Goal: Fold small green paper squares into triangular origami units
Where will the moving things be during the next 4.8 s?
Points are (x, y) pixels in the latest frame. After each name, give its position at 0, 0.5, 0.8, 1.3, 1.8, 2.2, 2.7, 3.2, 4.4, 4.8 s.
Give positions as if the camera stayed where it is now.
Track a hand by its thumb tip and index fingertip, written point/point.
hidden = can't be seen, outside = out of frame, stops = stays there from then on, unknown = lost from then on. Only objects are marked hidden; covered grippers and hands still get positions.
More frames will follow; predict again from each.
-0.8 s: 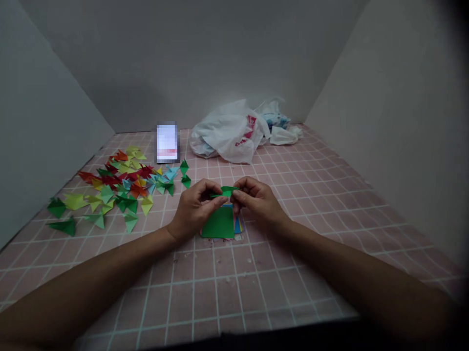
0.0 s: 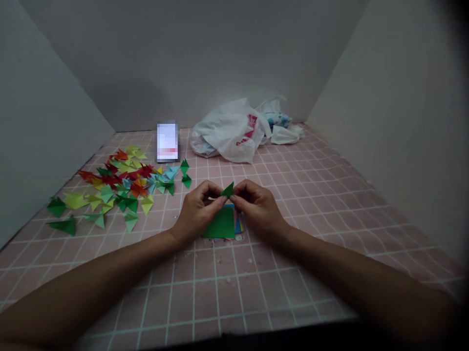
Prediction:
folded green origami paper: (228, 191) (231, 199) (229, 200) (227, 201) (227, 202) (227, 200) (226, 201) (226, 201) (231, 192) (231, 193)
left hand: (227, 199)/(222, 198) (221, 199)/(222, 203) (222, 198)/(228, 185) (220, 200)/(233, 191) (219, 201)/(229, 194) (221, 200)/(231, 192) (219, 201)/(227, 194) (218, 203)/(226, 195) (228, 203)/(225, 195) (227, 201)/(223, 202)
right hand: (230, 197)/(234, 199) (236, 200)/(234, 207) (238, 202)/(232, 207) (235, 203)/(229, 207) (235, 202)/(231, 208) (234, 202)/(232, 209) (235, 202)/(234, 209) (236, 203)/(233, 209) (233, 200)/(238, 204) (233, 198)/(236, 201)

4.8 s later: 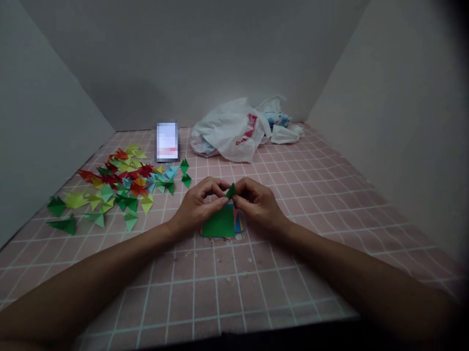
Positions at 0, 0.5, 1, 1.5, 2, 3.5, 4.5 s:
left hand: (227, 201)/(223, 201) (224, 198)/(223, 196) (230, 198)/(225, 199) (230, 198)/(221, 193) (227, 197)/(221, 190) (229, 194)/(225, 199) (229, 194)/(226, 202)

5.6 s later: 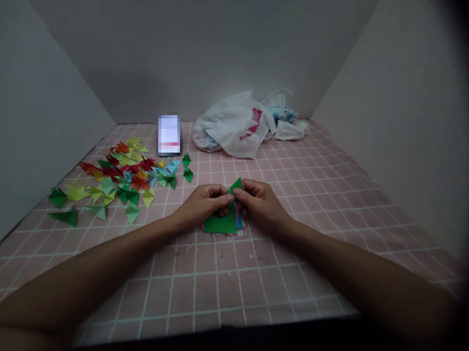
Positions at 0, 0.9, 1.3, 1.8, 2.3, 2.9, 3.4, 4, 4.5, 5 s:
folded green origami paper: (234, 187) (234, 187) (233, 186) (232, 188) (230, 196) (229, 197) (231, 200) (231, 194) stops
left hand: (238, 200)/(230, 205) (229, 188)/(228, 190) (232, 193)/(227, 194) (234, 194)/(227, 190) (229, 193)/(225, 190) (231, 190)/(223, 187) (234, 193)/(229, 201) (235, 198)/(230, 206) (237, 203)/(232, 208) (237, 200)/(232, 210)
right hand: (230, 190)/(241, 201) (233, 187)/(241, 200) (236, 185)/(239, 198) (229, 194)/(236, 195) (234, 194)/(235, 193) (233, 188)/(233, 190) (230, 191)/(238, 200) stops

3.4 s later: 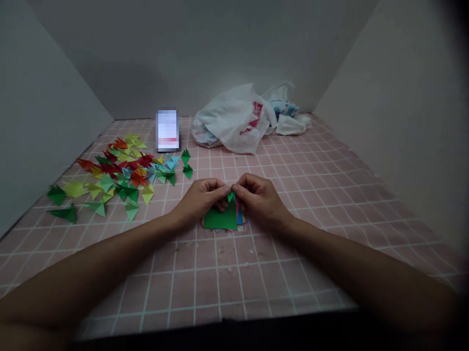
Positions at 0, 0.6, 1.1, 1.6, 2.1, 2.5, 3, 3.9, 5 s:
folded green origami paper: (231, 196) (231, 190) (236, 192) (234, 189) (230, 188) (227, 188) (211, 173) (206, 170) (214, 167)
left hand: (234, 188)/(229, 197) (235, 194)/(230, 202) (237, 199)/(232, 204) (238, 195)/(232, 206) (234, 194)/(228, 203) (227, 188)/(219, 196) (211, 165)/(207, 178) (207, 163)/(202, 174) (212, 173)/(207, 182)
right hand: (230, 186)/(239, 195) (232, 186)/(240, 196) (235, 180)/(241, 194) (234, 186)/(240, 197) (233, 186)/(244, 200) (230, 188)/(238, 199) (207, 164)/(216, 178) (206, 172)/(211, 181) (209, 169)/(216, 177)

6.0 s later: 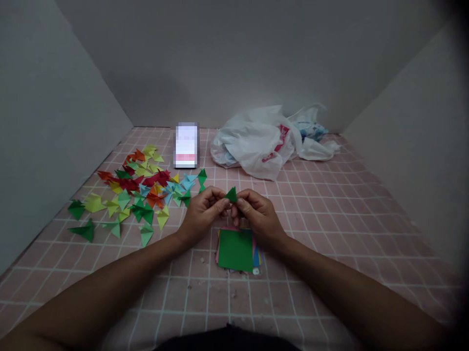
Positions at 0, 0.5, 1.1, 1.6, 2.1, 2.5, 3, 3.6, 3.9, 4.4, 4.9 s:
folded green origami paper: (232, 196) (233, 199) (234, 202) (234, 204) stops

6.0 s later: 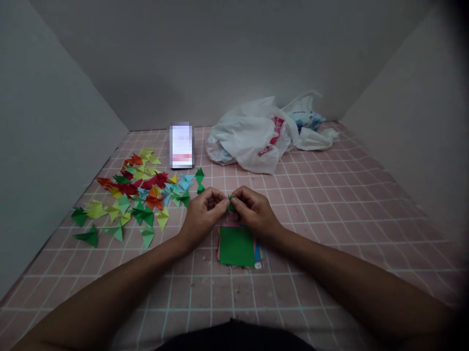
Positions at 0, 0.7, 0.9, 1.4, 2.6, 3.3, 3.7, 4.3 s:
folded green origami paper: (231, 205) (228, 203) (229, 202) (227, 203) (231, 195) stops

